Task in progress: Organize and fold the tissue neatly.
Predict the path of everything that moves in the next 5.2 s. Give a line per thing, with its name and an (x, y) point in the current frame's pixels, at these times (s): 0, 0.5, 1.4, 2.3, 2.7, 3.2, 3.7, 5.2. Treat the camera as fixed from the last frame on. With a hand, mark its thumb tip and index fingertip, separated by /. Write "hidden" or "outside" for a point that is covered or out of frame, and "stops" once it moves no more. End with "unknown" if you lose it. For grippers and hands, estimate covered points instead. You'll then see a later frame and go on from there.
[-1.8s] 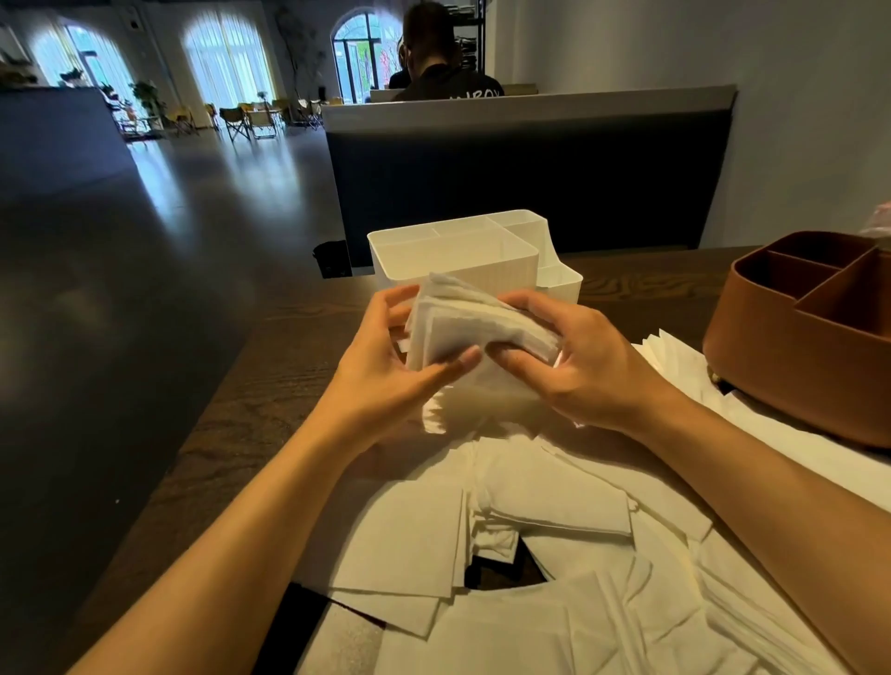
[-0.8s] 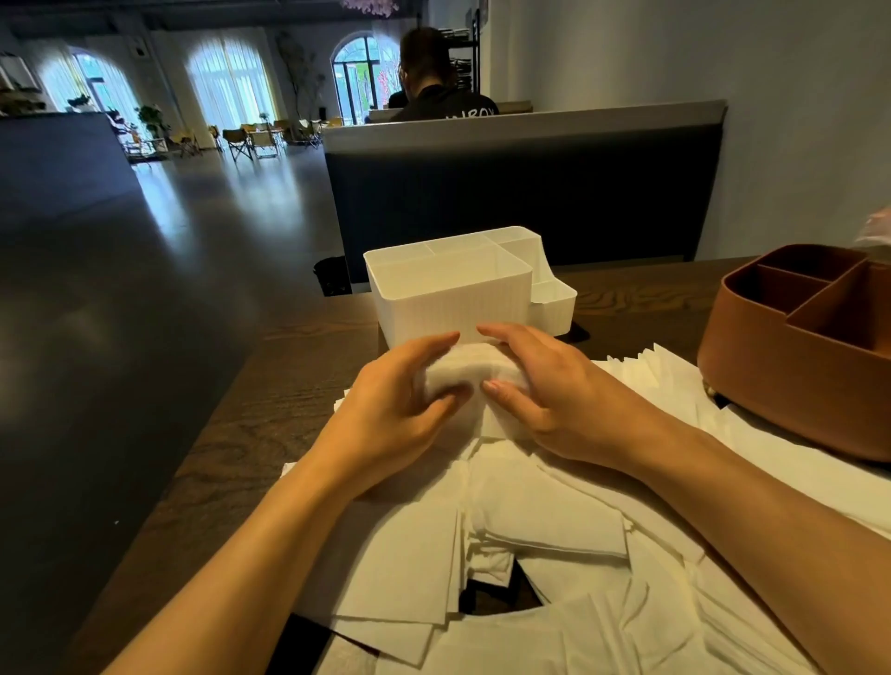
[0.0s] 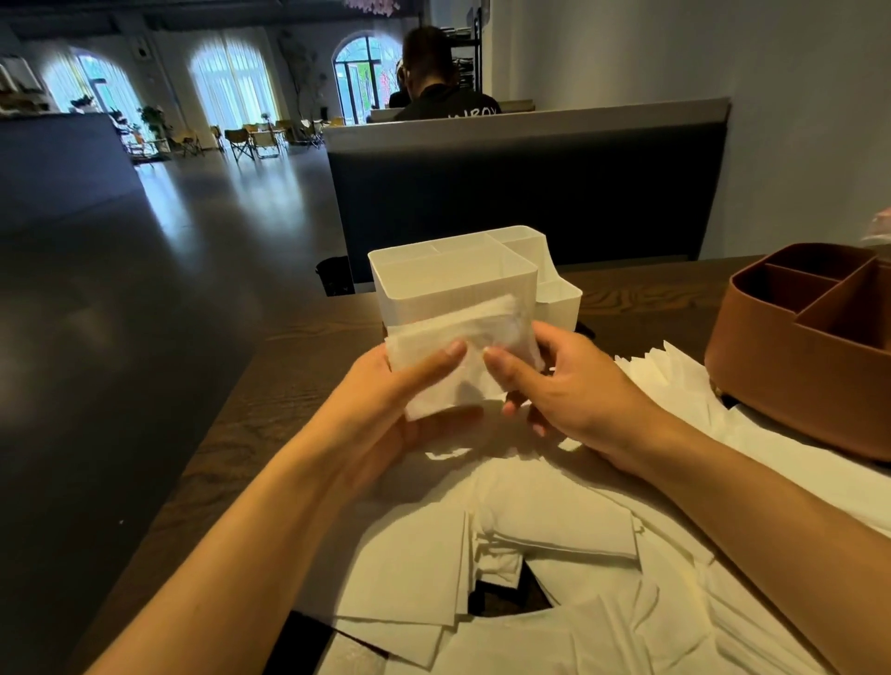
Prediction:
stack of white tissues: (462, 356) (481, 358) (301, 369) (273, 397) stops
bundle of white tissues: hidden hidden (419, 413) (421, 394) (428, 388) (433, 387) (448, 355) (436, 382)
left hand: (462, 352)/(473, 340) (489, 390)/(486, 349) (287, 343)/(275, 357) (381, 369)/(388, 364) (443, 370)/(430, 328) (440, 393)/(429, 362) (417, 345)/(405, 323) (414, 343)/(414, 331)
right hand: (486, 352)/(485, 342) (504, 330)/(499, 311) (438, 463)/(429, 388) (430, 426)/(441, 395) (432, 428)/(434, 390) (433, 415)/(438, 389) (466, 330)/(462, 332) (440, 359)/(452, 335)

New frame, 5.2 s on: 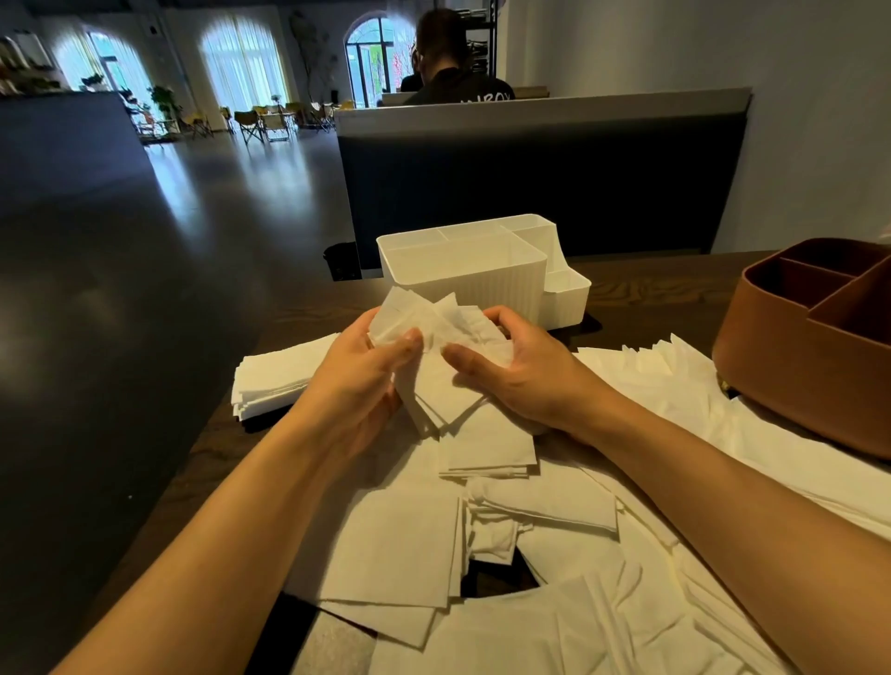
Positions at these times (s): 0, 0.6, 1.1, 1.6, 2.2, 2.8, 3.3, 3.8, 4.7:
bundle of white tissues: (443, 367) (444, 370) (453, 357) (460, 373) (467, 380) (460, 367) (448, 370) (440, 319) (447, 371)
left hand: (421, 329)/(422, 318) (419, 322)/(409, 300) (386, 324)/(398, 328) (480, 381)/(478, 317) (459, 404)/(448, 300) (434, 313)/(446, 310) (459, 332)/(475, 311) (434, 330)/(416, 290) (463, 385)/(437, 287)
right hand: (447, 346)/(460, 322) (446, 348)/(453, 328) (510, 276)/(500, 282) (477, 297)/(493, 273) (483, 324)/(479, 308) (472, 331)/(498, 286) (459, 324)/(476, 268) (467, 335)/(484, 262) (462, 362)/(454, 302)

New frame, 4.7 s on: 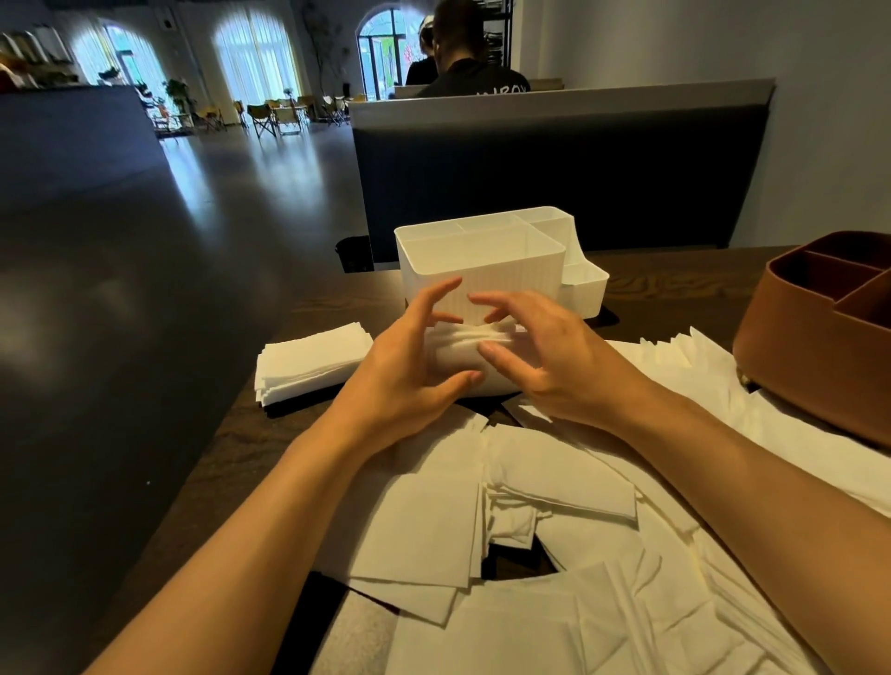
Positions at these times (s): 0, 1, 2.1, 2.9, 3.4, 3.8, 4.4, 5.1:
bundle of white tissues: (471, 356) (467, 354) (472, 357) (479, 348) (478, 352) (479, 353) (486, 347) (475, 347)
left hand: (482, 372)/(457, 275) (440, 313)/(432, 318) (438, 297)/(439, 313) (473, 338)/(448, 304) (479, 363)/(453, 317) (484, 363)/(476, 306) (485, 364)/(465, 302) (489, 366)/(468, 311)
right hand: (482, 349)/(474, 290) (484, 357)/(480, 305) (493, 323)/(501, 320) (493, 338)/(506, 292) (500, 336)/(504, 286) (504, 359)/(492, 312) (501, 355)/(500, 326) (488, 354)/(492, 322)

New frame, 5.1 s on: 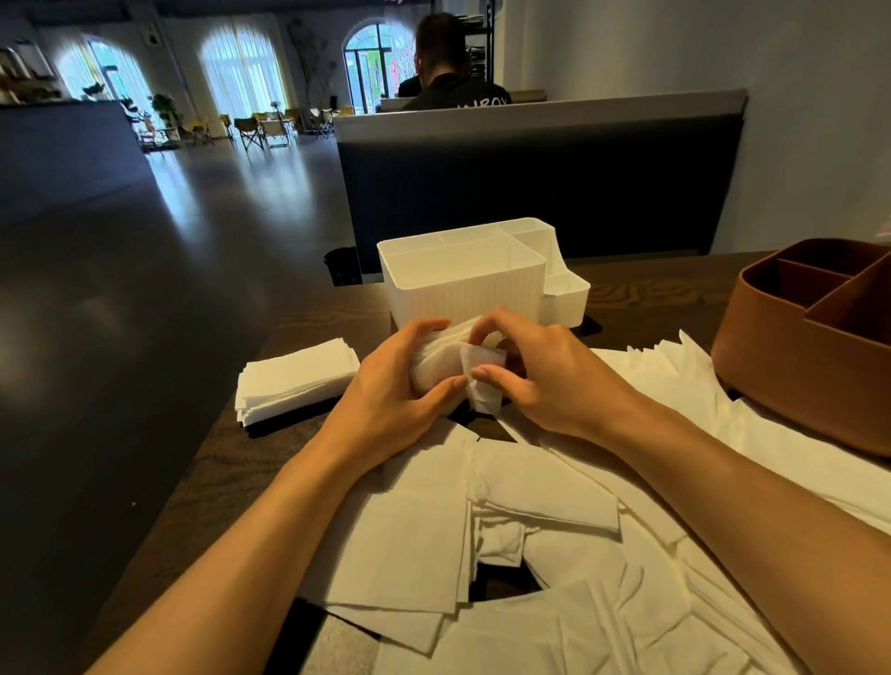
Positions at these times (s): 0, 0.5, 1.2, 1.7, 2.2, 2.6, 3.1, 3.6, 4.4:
bundle of white tissues: (457, 362) (460, 364) (471, 369) (465, 371) (471, 368) (467, 346) (470, 343) (470, 340) (471, 379)
folded white tissue: (432, 454) (432, 454) (432, 454) (432, 454) (432, 454) (432, 454) (424, 455) (426, 408) hidden
left hand: (470, 382)/(449, 327) (455, 366)/(453, 313) (456, 368)/(453, 317) (462, 372)/(459, 318) (446, 373)/(453, 330) (430, 344)/(429, 317) (442, 441)/(427, 418) (447, 387)/(437, 363) (484, 372)/(458, 329)
right hand: (470, 369)/(473, 337) (475, 358)/(471, 334) (488, 330)/(495, 317) (456, 361)/(455, 291) (475, 360)/(475, 334) (480, 340)/(481, 331) (486, 333)/(484, 330) (484, 334)/(485, 331) (471, 345)/(447, 350)

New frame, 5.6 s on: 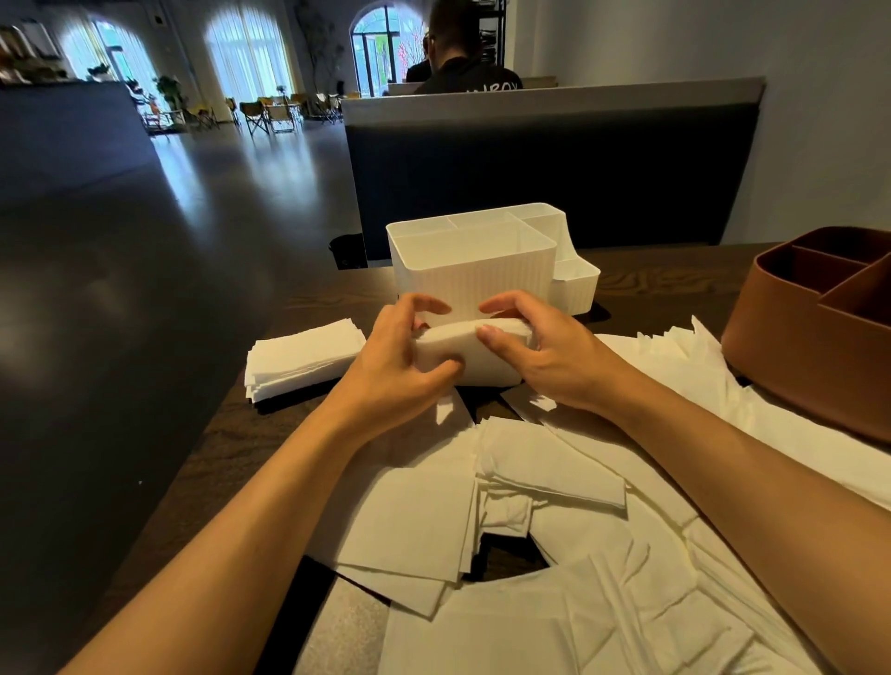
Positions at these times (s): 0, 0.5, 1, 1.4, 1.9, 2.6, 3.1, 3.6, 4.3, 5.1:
bundle of white tissues: (471, 352) (480, 355) (482, 361) (473, 374) (473, 341) (441, 306) (452, 300) (428, 292) (418, 283) (426, 337)
loose white tissues: (425, 436) (425, 436) (425, 436) (425, 436) (425, 436) (425, 436) (427, 406) (446, 378) (498, 316) (492, 340)
left hand: (461, 361)/(448, 308) (484, 357)/(452, 292) (485, 336)/(464, 302) (465, 331)/(462, 336) (475, 350)/(451, 297) (440, 313)/(425, 298) (446, 307)/(428, 289) (420, 298)/(399, 277) (413, 293)/(396, 276) (436, 323)/(426, 304)
right hand: (482, 331)/(483, 308) (518, 284)/(504, 296) (517, 277)/(485, 305) (437, 394)/(442, 336) (480, 338)/(487, 279) (440, 365)/(463, 347) (418, 406)/(428, 394) (462, 350)/(450, 337) (520, 287)/(518, 270) (494, 303)/(506, 272)

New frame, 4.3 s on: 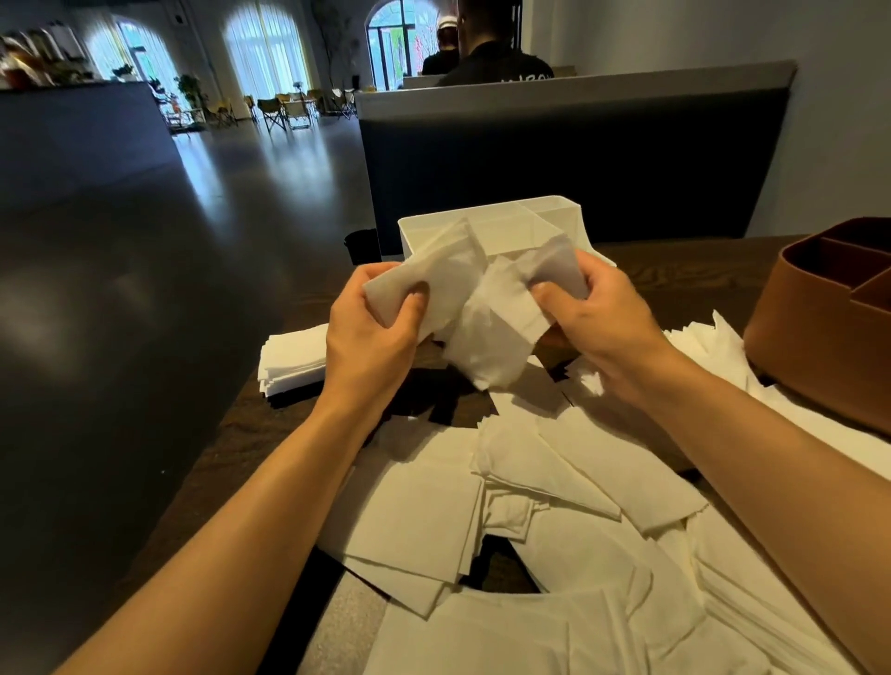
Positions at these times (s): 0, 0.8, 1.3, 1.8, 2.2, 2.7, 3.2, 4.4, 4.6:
bundle of white tissues: (429, 276) (438, 330) (439, 328) (449, 319) (450, 319) (457, 322) (457, 319) (459, 338) (464, 352)
loose white tissues: (510, 309) (504, 334) (500, 353) (502, 361) (518, 342) (516, 344) (529, 346) (521, 346) (503, 355)
left hand: (424, 286)/(407, 269) (447, 317)/(437, 297) (443, 318)/(432, 295) (448, 313)/(440, 287) (453, 313)/(443, 289) (468, 323)/(455, 286) (448, 321)/(441, 289) (473, 314)/(474, 277) (452, 297)/(468, 292)
right hand: (533, 279)/(531, 262) (506, 296)/(519, 264) (486, 344)/(478, 294) (503, 402)/(499, 393) (555, 312)/(535, 294) (520, 342)/(511, 290) (527, 350)/(529, 308) (504, 332)/(479, 256) (490, 360)/(453, 298)

